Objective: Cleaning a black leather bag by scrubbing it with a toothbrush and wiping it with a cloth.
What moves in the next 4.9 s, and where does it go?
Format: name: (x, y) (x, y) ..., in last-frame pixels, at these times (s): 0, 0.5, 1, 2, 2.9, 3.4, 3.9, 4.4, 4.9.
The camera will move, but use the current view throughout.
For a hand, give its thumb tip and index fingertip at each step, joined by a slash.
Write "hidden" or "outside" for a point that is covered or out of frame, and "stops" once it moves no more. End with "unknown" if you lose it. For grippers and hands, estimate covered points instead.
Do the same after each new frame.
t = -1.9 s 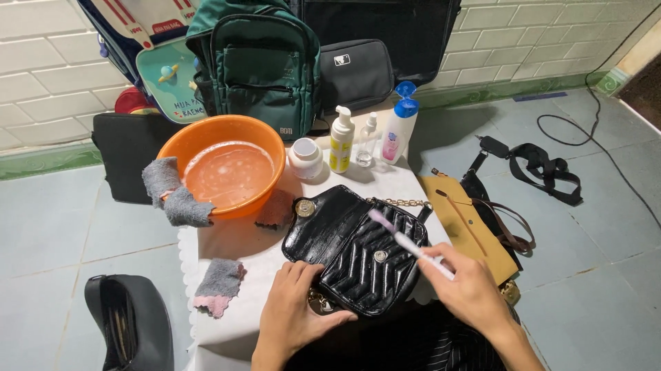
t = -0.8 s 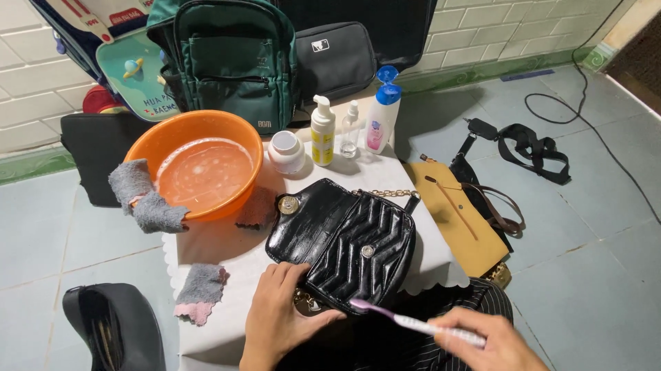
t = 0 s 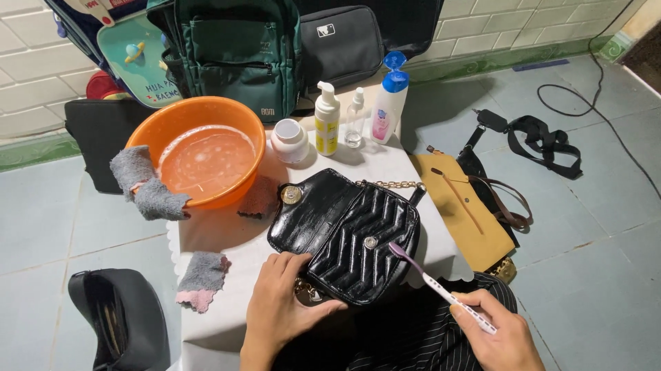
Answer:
white and purple toothbrush: (441, 290) (406, 323) (387, 317) (408, 323) (368, 293) (370, 304) (430, 278) (396, 298) (386, 306)
right hand: (457, 315)/(454, 307) (435, 341)/(431, 329) (406, 339)/(402, 332) (428, 347)/(422, 335) (394, 314)/(391, 303) (395, 320)/(392, 312) (445, 302)/(442, 297) (414, 321)/(411, 311) (404, 325)/(401, 316)

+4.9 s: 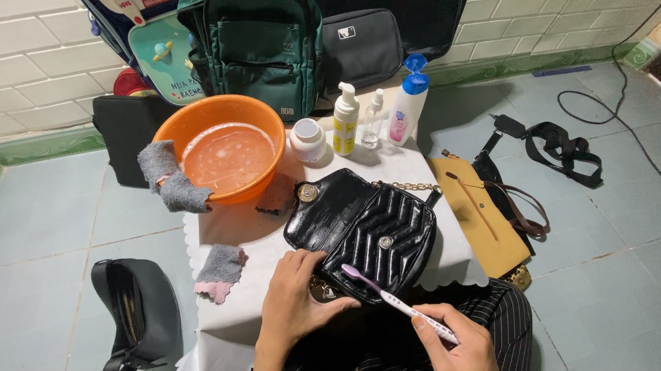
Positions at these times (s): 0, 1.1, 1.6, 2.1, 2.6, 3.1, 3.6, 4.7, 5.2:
white and purple toothbrush: (400, 304) (385, 307) (383, 304) (385, 284) (410, 283) (418, 282) (430, 271) (422, 235) (407, 260)
left hand: (360, 302)/(324, 256) (359, 302)/(325, 257) (360, 303)/(326, 258) (359, 303)/(324, 257) (359, 303)/(323, 259) (304, 264)/(308, 254) (279, 253)/(291, 245) (301, 265)/(298, 252) (306, 269)/(301, 253)
right hand: (418, 324)/(415, 315) (399, 329)/(396, 313) (399, 325)/(397, 313) (400, 301)/(397, 290) (424, 305)/(422, 293) (431, 307)/(433, 292) (444, 286)/(450, 279) (434, 260)/(431, 240) (426, 281)/(418, 265)

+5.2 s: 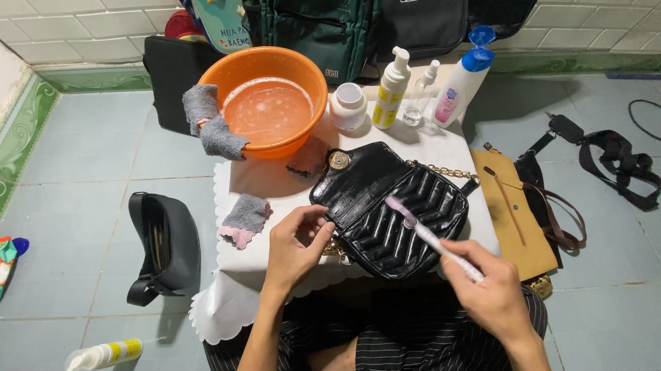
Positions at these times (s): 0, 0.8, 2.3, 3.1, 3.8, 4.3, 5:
white and purple toothbrush: (433, 239) (446, 247) (493, 245) (474, 243) (443, 230) (462, 213) (444, 225)
left hand: (330, 228)/(327, 213) (339, 236)/(334, 215) (370, 269)/(353, 217) (368, 270)/(352, 219) stops
right hand: (449, 262)/(443, 246) (454, 283)/(447, 263) (504, 277)/(503, 256) (482, 274)/(482, 255) (458, 256)/(453, 241) (465, 244)/(463, 229) (461, 252)/(455, 238)

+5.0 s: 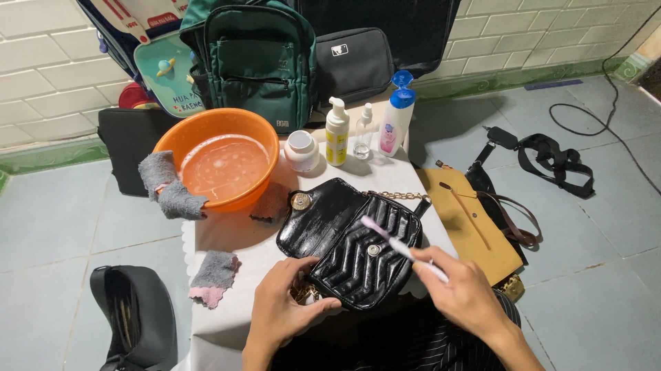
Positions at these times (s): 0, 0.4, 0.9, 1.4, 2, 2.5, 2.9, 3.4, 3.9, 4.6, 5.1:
white and purple toothbrush: (404, 248) (436, 260) (431, 300) (417, 330) (387, 305) (367, 304) (387, 274) (403, 281) (382, 311) (367, 304) (405, 277)
right hand: (423, 271)/(415, 258) (450, 287)/(439, 271) (455, 320)/(443, 309) (442, 345)/(432, 327) (407, 330)/(400, 315) (389, 323)/(382, 307) (400, 306)/(392, 289) (416, 316)/(408, 297) (403, 331)/(389, 319) (385, 323)/(376, 313) (415, 313)/(406, 298)

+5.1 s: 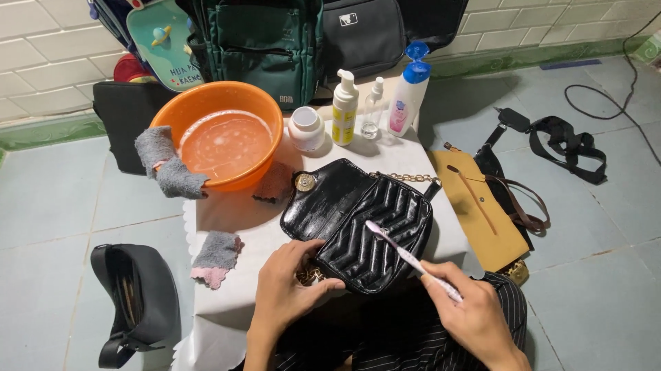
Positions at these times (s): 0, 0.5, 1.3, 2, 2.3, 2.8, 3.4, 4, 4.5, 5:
white and purple toothbrush: (413, 261) (417, 273) (449, 287) (447, 259) (427, 260) (421, 240) (401, 241) (413, 242) (404, 267) (405, 275)
right hand: (423, 297)/(414, 283) (437, 303)/(422, 291) (470, 315)/(458, 297) (465, 287)/(457, 271) (451, 279)/(442, 264) (439, 263)/(430, 249) (422, 256)/(414, 244) (427, 272)/(416, 262) (427, 289)/(417, 277) (432, 294)/(421, 283)

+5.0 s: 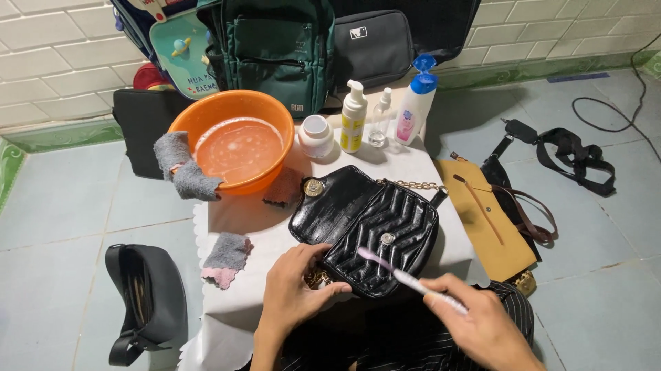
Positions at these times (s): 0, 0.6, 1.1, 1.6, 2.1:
white and purple toothbrush: (411, 280) (458, 253) (446, 278) (426, 276) (408, 271)
left hand: (353, 289)/(330, 247) (353, 288)/(330, 246) (353, 288)/(331, 245) (352, 289)/(331, 246) (365, 271)/(367, 268)
right hand: (437, 300)/(427, 289) (476, 288)/(471, 270) (458, 316)/(455, 300) (449, 303)/(444, 286) (419, 304)/(421, 283)

